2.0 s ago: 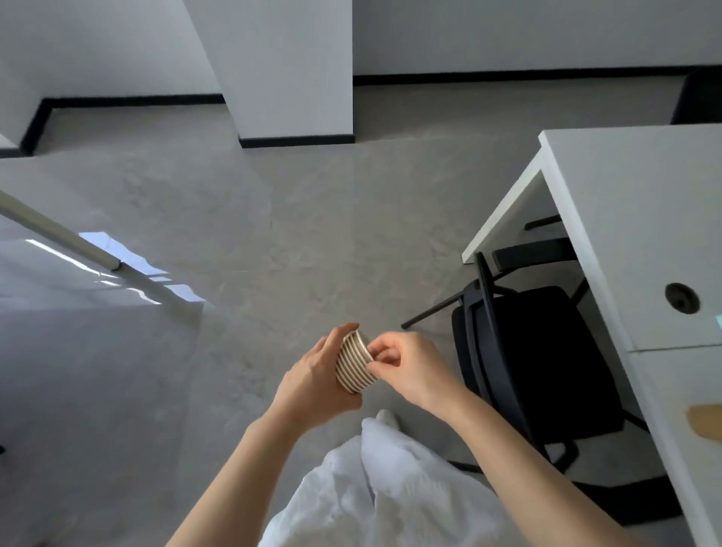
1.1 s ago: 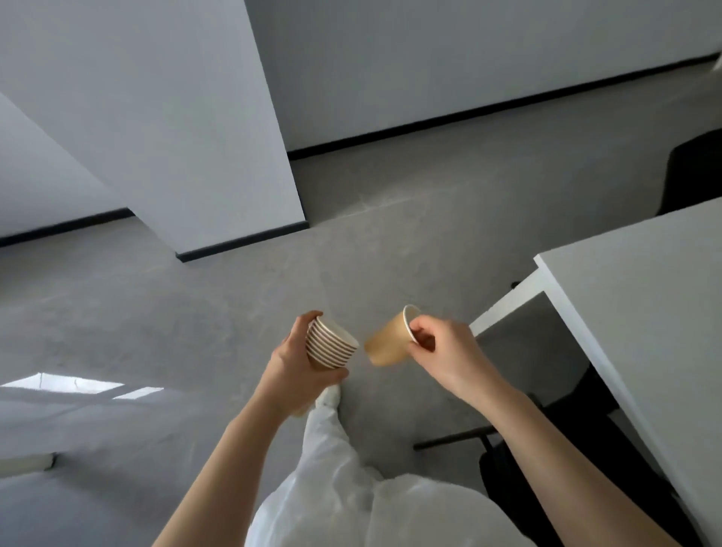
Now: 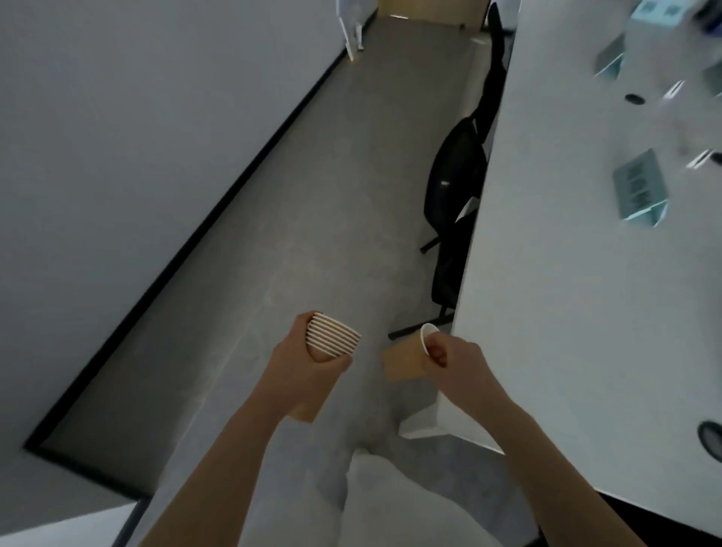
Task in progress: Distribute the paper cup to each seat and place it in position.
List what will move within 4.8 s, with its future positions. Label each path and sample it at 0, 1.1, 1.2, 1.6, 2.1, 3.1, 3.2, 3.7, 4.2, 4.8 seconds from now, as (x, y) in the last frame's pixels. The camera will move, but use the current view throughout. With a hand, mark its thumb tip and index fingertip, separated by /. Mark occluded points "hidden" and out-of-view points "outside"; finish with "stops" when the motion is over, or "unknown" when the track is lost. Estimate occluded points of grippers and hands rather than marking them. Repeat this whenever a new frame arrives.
stack of brown paper cups: (323, 359) (416, 143) (427, 137) (444, 119) (432, 101) (424, 29) (433, 20) (457, 1) outside outside
brown paper cup: (410, 354) (499, 211) (515, 208) (531, 201) (529, 207) (529, 207) hidden hidden hidden hidden
brown paper cup: hidden hidden hidden hidden hidden (438, 73) (449, 66) (486, 50) (521, 58) (549, 82)
left hand: (348, 354)/(324, 315) (433, 147)/(426, 129) (441, 142)/(434, 123) (456, 129)/(453, 108) (440, 110)/(442, 94) (430, 34)/(438, 25) (439, 24)/(445, 17) (464, 5)/outside outside outside
right hand: (429, 357)/(434, 364) (506, 186)/(507, 190) (521, 184)/(523, 188) (528, 179)/(531, 183) (460, 101)/(458, 101) (447, 29)/(448, 27) (461, 22)/(463, 20) (495, 6)/outside (526, 7)/(529, 11) (549, 31)/(547, 37)

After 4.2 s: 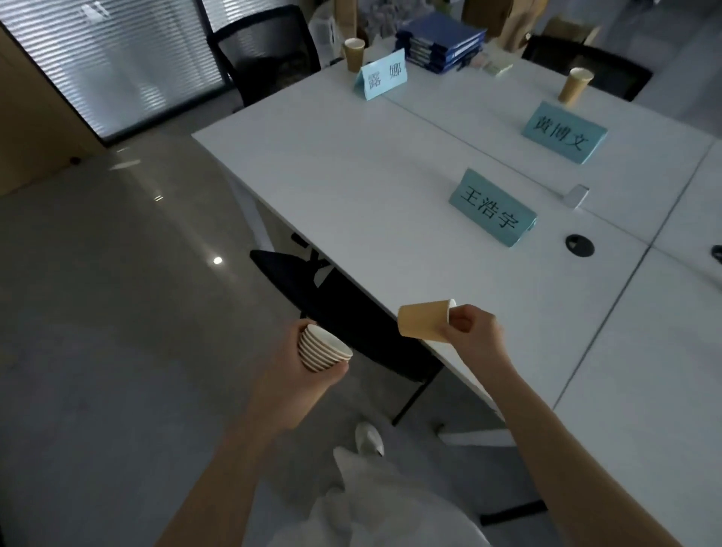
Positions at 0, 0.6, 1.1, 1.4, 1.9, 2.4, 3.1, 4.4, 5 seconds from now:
stack of brown paper cups: (318, 354) (335, 293) (323, 280) (291, 279) (196, 261) (166, 198) (175, 120) (298, 116) (304, 143)
brown paper cup: (426, 320) (459, 283) (460, 291) stops
left hand: (345, 368)/(320, 333) (365, 278)/(340, 252) (350, 262)/(327, 236) (303, 264)/(284, 235) (172, 242)/(167, 212) (129, 165)/(132, 144) (156, 78)/(153, 59) (294, 76)/(294, 79) (302, 114)/(305, 109)
right hand: (443, 325)/(445, 317) (451, 280)/(449, 283) (363, 237)/(355, 237) (293, 233)/(285, 237) (150, 213)/(153, 221) (126, 141)/(125, 150) (187, 72)/(179, 69) (280, 83)/(289, 93) (288, 127)/(294, 135)

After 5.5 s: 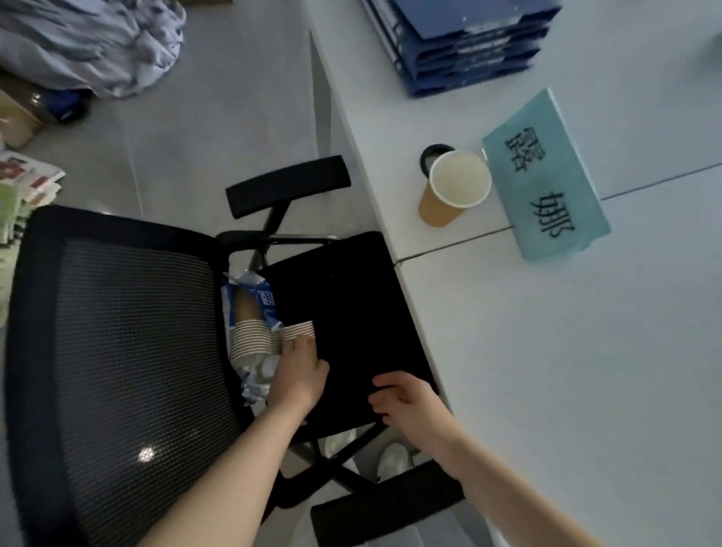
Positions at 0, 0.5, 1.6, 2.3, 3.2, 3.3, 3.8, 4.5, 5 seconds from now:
brown paper cup: (453, 188) (453, 188) (622, 296) (577, 273) stops
left hand: (322, 358)/(313, 341) (469, 327)/(445, 277) (506, 353)/(460, 314) (511, 355)/(465, 312) outside outside outside outside outside
right hand: (379, 400)/(371, 384) (476, 212)/(517, 173) (600, 313)/(654, 290) (589, 354)/(620, 308) outside outside outside outside outside

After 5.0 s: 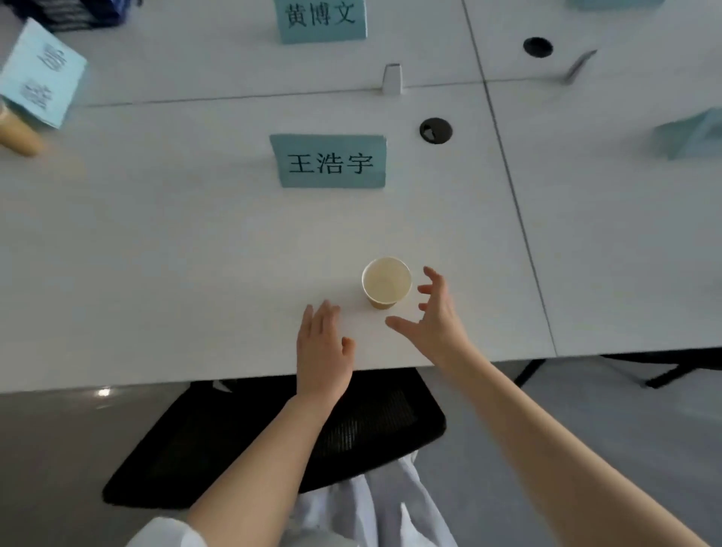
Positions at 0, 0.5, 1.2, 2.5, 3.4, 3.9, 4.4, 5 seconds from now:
brown paper cup: (386, 283) (405, 244) (414, 152) (401, 158) stops
left hand: (339, 335)/(331, 304) (337, 281)/(325, 252) (355, 259)/(331, 235) (658, 366)/(654, 346) outside outside outside outside
right hand: (386, 319)/(422, 269) (387, 257)/(419, 228) (398, 158)/(428, 140) outside outside outside outside outside

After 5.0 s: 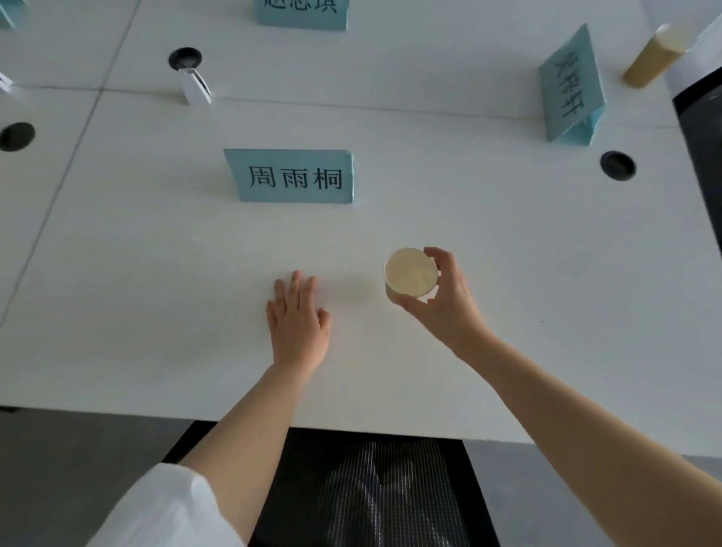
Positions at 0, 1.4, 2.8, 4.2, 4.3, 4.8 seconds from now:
brown paper cup: (410, 275) (379, 174) stops
left hand: (317, 314)/(308, 283) (333, 273)/(311, 250) outside outside outside outside
right hand: (392, 297)/(423, 253) (469, 273)/(477, 254) outside outside outside outside

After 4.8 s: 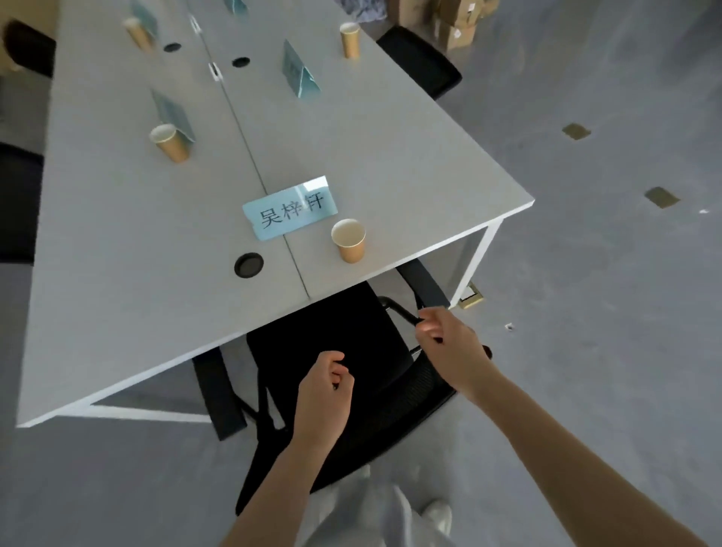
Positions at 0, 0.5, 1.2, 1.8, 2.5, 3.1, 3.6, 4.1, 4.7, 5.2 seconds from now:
brown paper cup: (350, 240) (350, 240) (356, 191) (341, 192) (341, 192) (341, 192) (341, 192) (341, 192) hidden hidden
left hand: (345, 371)/(344, 356) (314, 279)/(305, 264) (327, 255)/(307, 240) (329, 255)/(306, 241) (537, 234)/(518, 218) (590, 176)/(590, 162) (557, 105)/(558, 104) (563, 47)/(556, 49) (461, 31)/(454, 34) (410, 21)/(400, 27)
right hand: (419, 327)/(416, 313) (352, 253)/(363, 211) (343, 196)/(360, 168) (379, 220)/(386, 204) (616, 208)/(610, 196) (677, 139)/(666, 130) (627, 67)/(617, 66) (600, 32)/(590, 34) outside outside

